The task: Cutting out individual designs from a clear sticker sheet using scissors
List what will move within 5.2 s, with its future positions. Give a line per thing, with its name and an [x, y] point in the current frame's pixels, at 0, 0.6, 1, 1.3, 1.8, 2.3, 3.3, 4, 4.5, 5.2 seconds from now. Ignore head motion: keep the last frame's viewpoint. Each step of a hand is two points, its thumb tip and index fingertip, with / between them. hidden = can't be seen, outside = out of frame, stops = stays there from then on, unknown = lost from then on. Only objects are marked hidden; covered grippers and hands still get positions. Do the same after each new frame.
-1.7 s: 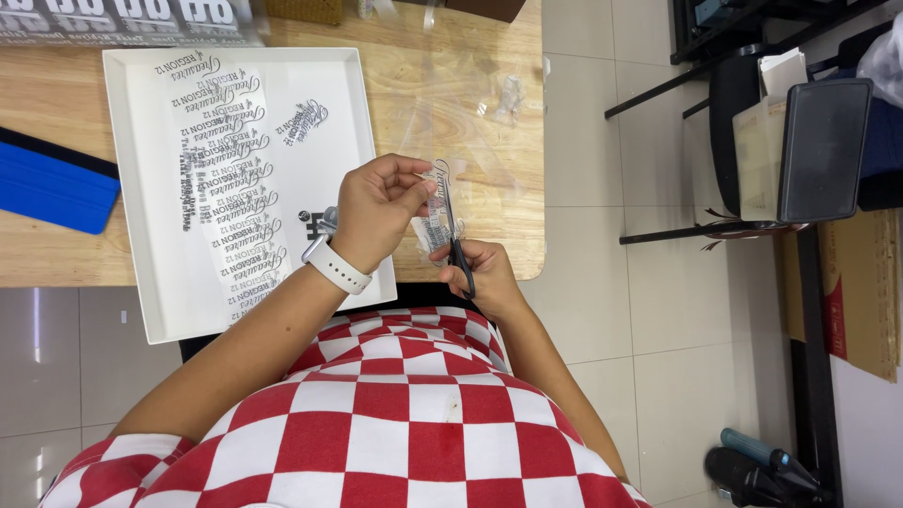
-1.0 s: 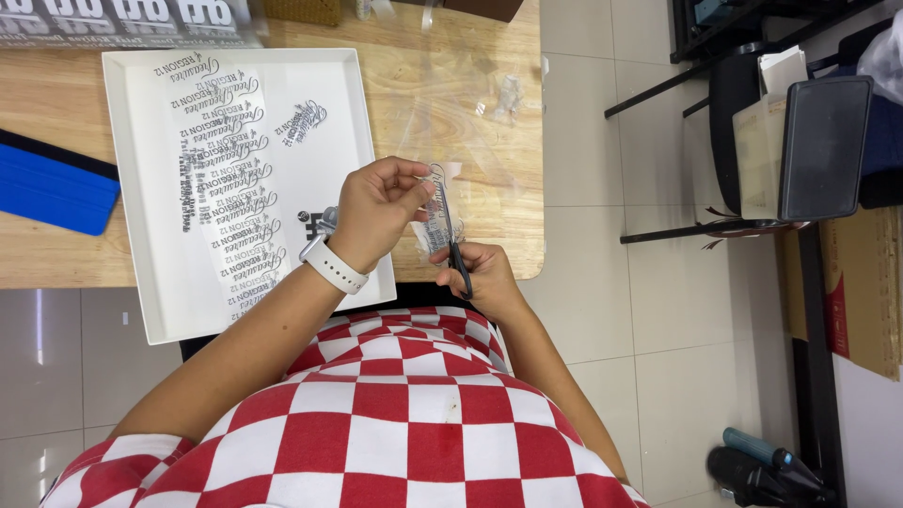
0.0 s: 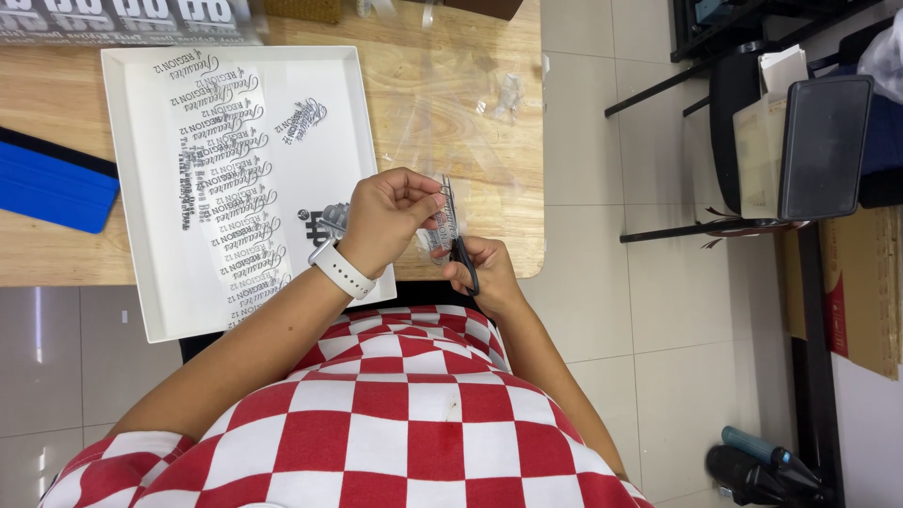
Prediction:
clear sticker with black lettering: [443, 216] [447, 223] [456, 220] [463, 214] [471, 197] [459, 186] [466, 194] [462, 203] [469, 202] [427, 218]
left hand: [440, 201]/[441, 190] [439, 197]/[442, 186] [446, 209]/[444, 200] [448, 213]/[447, 210] [447, 217]/[446, 215] [449, 217]/[450, 214] [438, 204]/[439, 201] [437, 195]/[432, 195] [449, 211]/[443, 195] [430, 191]/[437, 182]
right hand: [435, 266]/[436, 256] [447, 263]/[434, 255] [455, 254]/[438, 246] [455, 255]/[438, 249] [454, 254]/[440, 254] [460, 250]/[441, 248] [446, 258]/[442, 251] [439, 263]/[440, 255] [432, 252]/[439, 247] [454, 267]/[450, 257]

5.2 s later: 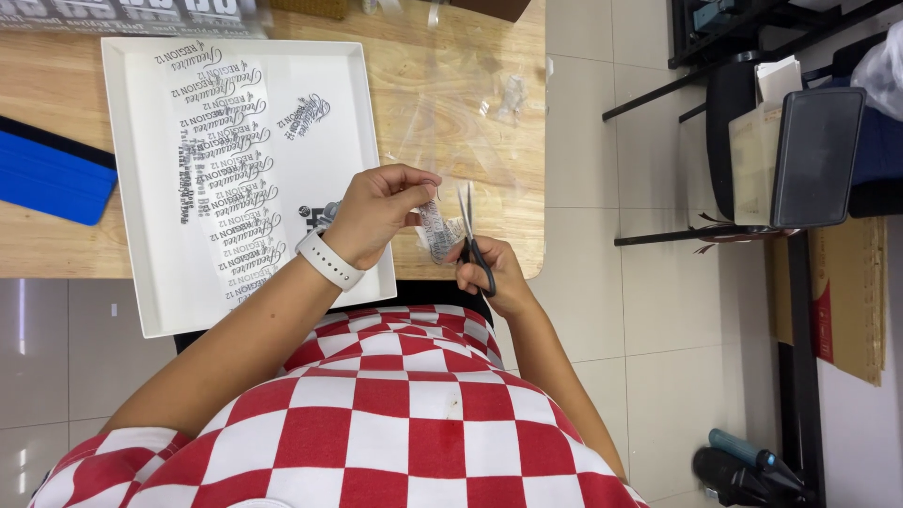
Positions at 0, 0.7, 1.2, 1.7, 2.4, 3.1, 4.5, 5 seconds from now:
black-handled scissors: [471, 241] [456, 241] [455, 240] [455, 241] [457, 243] [463, 239] [504, 201] [504, 198]
clear sticker with black lettering: [430, 217] [435, 216] [437, 217] [431, 217] [434, 218] [439, 214] [317, 111] hidden
left hand: [434, 191]/[440, 182] [438, 207]/[439, 185] [437, 204]/[437, 186] [438, 197]/[441, 183] [435, 198]/[437, 174] [441, 214]/[448, 174] [308, 111]/[310, 101] [437, 257]/[439, 211]
right hand: [455, 268]/[450, 257] [436, 274]/[440, 257] [433, 269]/[438, 257] [430, 271]/[436, 258] [435, 276]/[438, 260] [444, 270]/[443, 257] [483, 215]/[482, 216] [481, 213]/[482, 210]

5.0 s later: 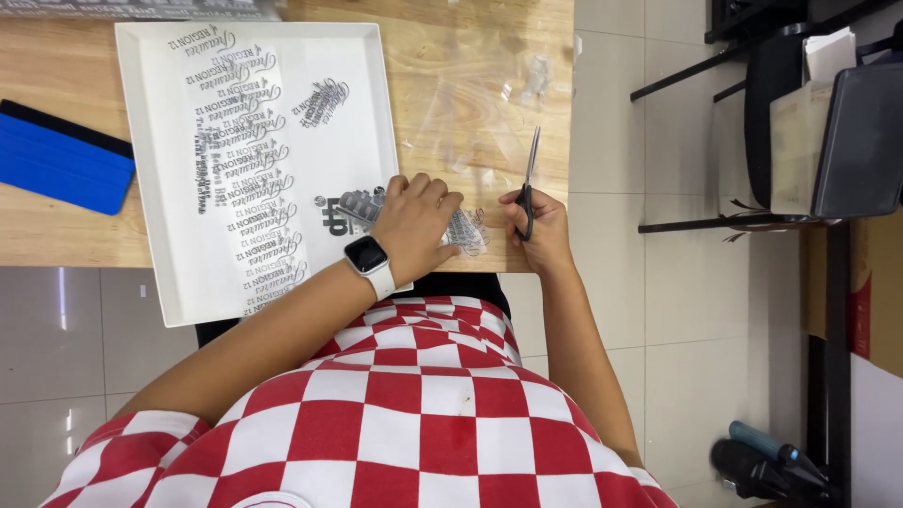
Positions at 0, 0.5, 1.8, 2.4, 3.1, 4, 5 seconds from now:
black-handled scissors: [526, 188] [526, 188] [536, 191] [495, 218] [494, 216] [493, 228] [509, 222]
clear sticker with black lettering: hidden hidden [461, 186] [467, 172] [467, 169] [476, 168] [474, 180]
left hand: [455, 249]/[458, 201] [445, 251]/[455, 204] [460, 198]/[454, 178] [486, 181]/[478, 181] [475, 171]/[477, 173] [475, 179]/[471, 148] [482, 184]/[483, 174]
right hand: [502, 203]/[502, 199] [501, 202]/[502, 198] [479, 188]/[503, 185] [471, 236]/[472, 228] [467, 237]/[471, 230] [480, 258]/[478, 242] [504, 243]/[485, 238]

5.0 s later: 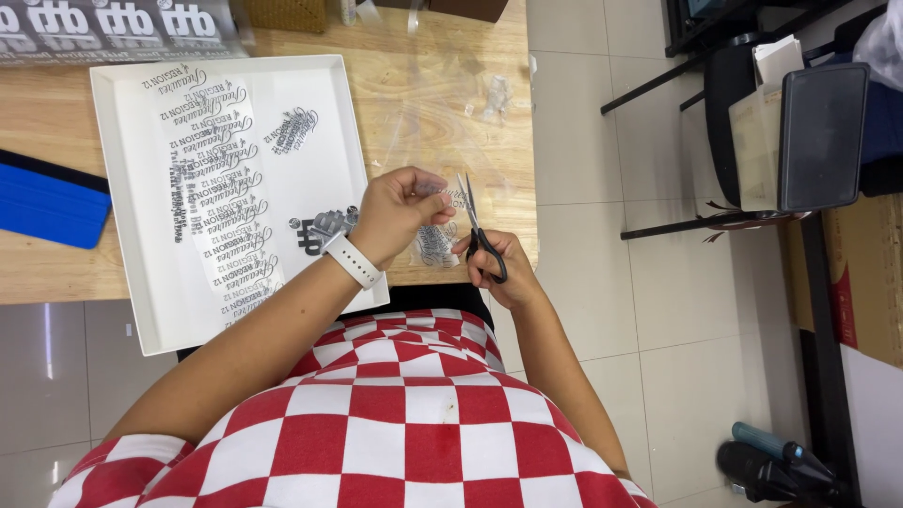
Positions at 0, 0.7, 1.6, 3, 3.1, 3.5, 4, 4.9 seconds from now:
black-handled scissors: [477, 231] [471, 227] [469, 230] [461, 236] stops
left hand: [446, 197]/[447, 187] [454, 206]/[455, 199] [442, 198]/[447, 188] [435, 182]/[424, 160] [439, 188]/[428, 163] [441, 189]/[431, 170] [441, 190]/[433, 173] [433, 185]/[432, 174]
right hand: [472, 251]/[457, 249] [461, 238]/[450, 241] [456, 249]/[449, 245] [443, 262]/[443, 252] [442, 262]/[442, 252] [440, 261]/[442, 248] [441, 256]/[441, 250] [440, 264]/[442, 252]

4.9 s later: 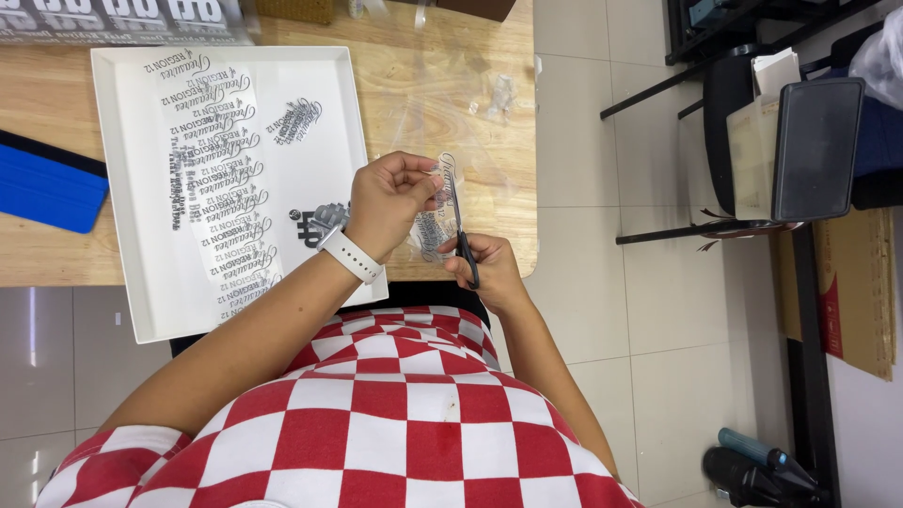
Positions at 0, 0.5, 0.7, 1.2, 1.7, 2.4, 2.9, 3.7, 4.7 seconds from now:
black-handled scissors: [460, 233] [461, 234] [459, 236] [470, 231] [465, 225] [464, 222] [466, 223] [469, 211] [469, 223]
clear sticker with black lettering: [446, 181] [446, 184] [443, 191] [465, 202] [473, 189] [479, 174] [473, 189] [455, 180] [451, 201]
left hand: [437, 181]/[437, 170] [437, 182]/[436, 172] [440, 176]/[439, 168] [447, 193]/[450, 188] [461, 207]/[457, 207] [460, 203]/[456, 205] [448, 195]/[448, 193] [446, 173]/[443, 167] [455, 185]/[454, 168]
right hand: [441, 260]/[443, 248] [440, 263]/[444, 250] [439, 267]/[443, 254] [460, 255]/[448, 248] [462, 241]/[444, 241] [444, 239]/[437, 237] [449, 246]/[445, 240] [446, 226]/[449, 229] [446, 253]/[448, 240]

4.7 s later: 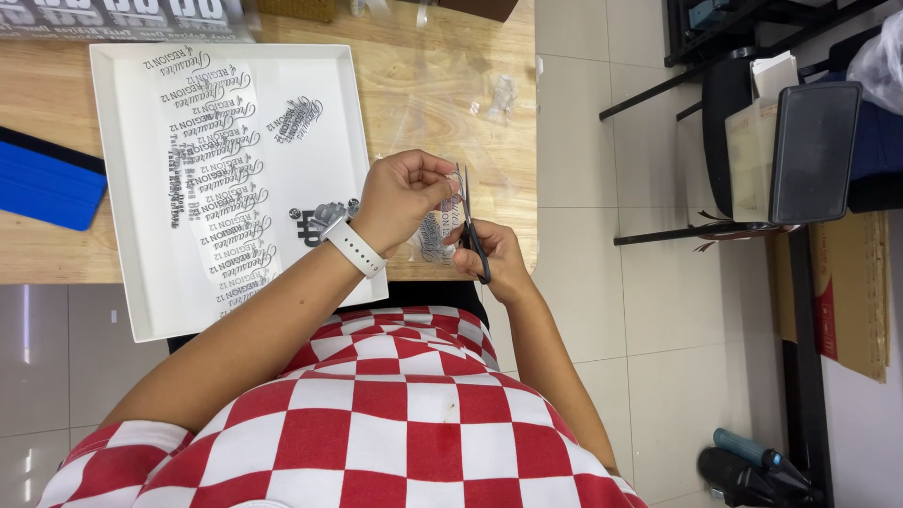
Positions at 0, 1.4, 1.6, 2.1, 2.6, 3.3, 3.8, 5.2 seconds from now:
black-handled scissors: [470, 224] [468, 223] [469, 219] [470, 219] [474, 220] [487, 220] [487, 218] [498, 203]
left hand: [456, 186]/[455, 169] [452, 178]/[453, 164] [456, 184]/[456, 169] [455, 188]/[458, 167] [455, 187]/[461, 157] [459, 180]/[472, 148] [450, 180]/[456, 155] [421, 264]/[423, 209]
right hand: [446, 254]/[448, 241] [452, 252]/[448, 242] [448, 246]/[446, 237] [449, 245]/[450, 237] [456, 249]/[457, 239] [472, 249]/[474, 240] [467, 239]/[473, 235] [478, 221]/[479, 219]

